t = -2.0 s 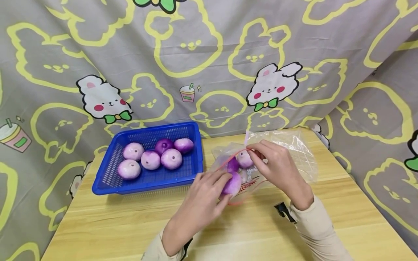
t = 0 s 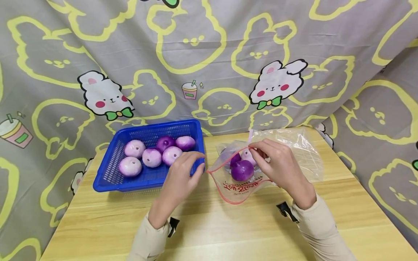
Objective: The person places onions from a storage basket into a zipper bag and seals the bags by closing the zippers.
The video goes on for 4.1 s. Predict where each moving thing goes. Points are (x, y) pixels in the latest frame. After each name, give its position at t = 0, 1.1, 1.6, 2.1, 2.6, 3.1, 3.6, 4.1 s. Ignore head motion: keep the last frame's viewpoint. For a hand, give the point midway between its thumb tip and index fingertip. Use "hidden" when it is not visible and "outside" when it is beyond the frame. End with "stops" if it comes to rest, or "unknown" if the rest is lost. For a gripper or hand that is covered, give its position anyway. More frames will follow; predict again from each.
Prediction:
pale purple onion: (172, 156) (174, 155) (175, 156) (185, 160) (187, 161) (185, 164) (187, 158) (189, 152)
left hand: (205, 162) (178, 155) (179, 158) (180, 162) (185, 161) (185, 160) (189, 155) (193, 151)

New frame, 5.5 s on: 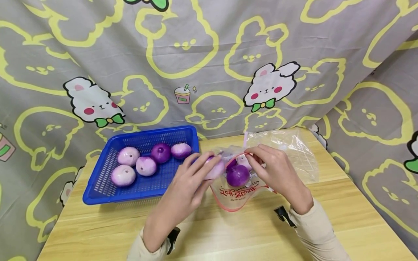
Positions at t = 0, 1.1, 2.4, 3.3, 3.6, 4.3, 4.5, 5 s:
clear zipper bag with red zip: (235, 180) (235, 169) (236, 173) (232, 178) (233, 171) (230, 156) (232, 166) (228, 173)
purple onion: (238, 175) (238, 175) (238, 175) (238, 175) (238, 175) (225, 155) (229, 165) (231, 167)
pale purple onion: (214, 167) (243, 189) (249, 174) (249, 174) (249, 174) (245, 152) (248, 158) (248, 160)
left hand: (217, 170) (244, 189) (241, 190) (201, 169) (191, 165) (163, 159) (152, 160) (138, 170)
right hand: (248, 156) (244, 156) (248, 157) (248, 149) (248, 140) (254, 124) (249, 135) (243, 149)

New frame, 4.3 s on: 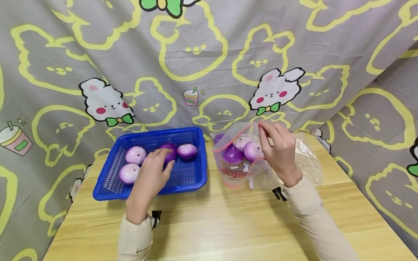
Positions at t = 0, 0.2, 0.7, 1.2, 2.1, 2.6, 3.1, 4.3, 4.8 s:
clear zipper bag with red zip: (238, 156) (239, 165) (235, 172) (239, 172) (238, 172) (239, 172) hidden (239, 171) (239, 171)
purple onion: (233, 154) (237, 164) stops
pale purple onion: (253, 152) (255, 157) stops
pale purple onion: (129, 173) (129, 173) (133, 172) (136, 172) (138, 173) (138, 165) (142, 160) (150, 155) (156, 154)
left hand: (171, 158) (161, 159) (146, 168) (135, 171) (135, 172) (137, 163) (139, 160) (147, 155) (154, 154)
right hand: (261, 125) (256, 136) (251, 150) (255, 148) stops

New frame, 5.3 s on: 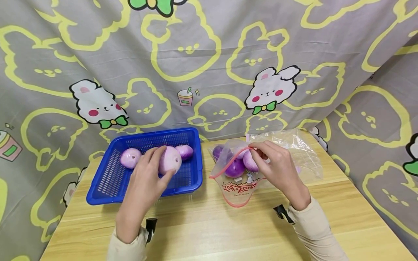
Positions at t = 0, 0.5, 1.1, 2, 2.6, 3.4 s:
pale purple onion: (169, 161) (189, 165) (217, 174) (232, 182) (237, 178) (235, 180)
left hand: (169, 160) (189, 166) (216, 176) (234, 186) (230, 187) (208, 171)

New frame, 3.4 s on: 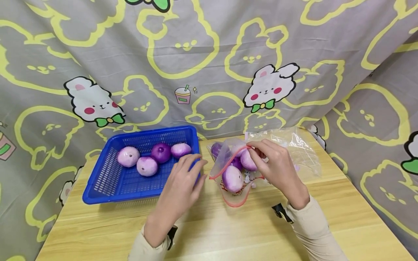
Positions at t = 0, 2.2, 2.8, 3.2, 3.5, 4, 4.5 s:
purple and white onion: (147, 166) (149, 166) (152, 169) (152, 173) (154, 174) (157, 164) (163, 161)
left hand: (206, 170) (146, 157) (148, 166) (151, 169) (153, 170) (155, 162) (161, 160)

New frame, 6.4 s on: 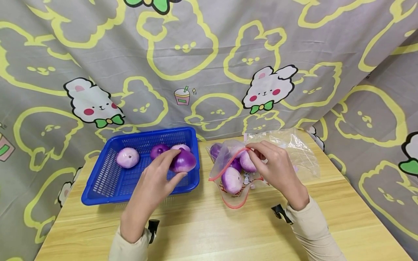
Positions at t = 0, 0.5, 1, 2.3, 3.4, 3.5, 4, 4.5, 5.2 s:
clear zipper bag with red zip: (233, 173) (233, 172) (235, 171) (236, 167) (235, 176) (236, 176) (242, 172) (241, 163) (233, 177)
purple and white onion: (184, 162) (202, 170) (225, 185) (244, 172) (248, 176) (248, 176) (254, 171) (252, 160) hidden
left hand: (183, 164) (201, 173) (225, 188) (241, 186) (213, 179) (213, 178) (214, 171) (198, 159) (181, 152)
right hand: (249, 151) (249, 151) (249, 151) (243, 157) (251, 165) (255, 173) (270, 174) (277, 142) (277, 141)

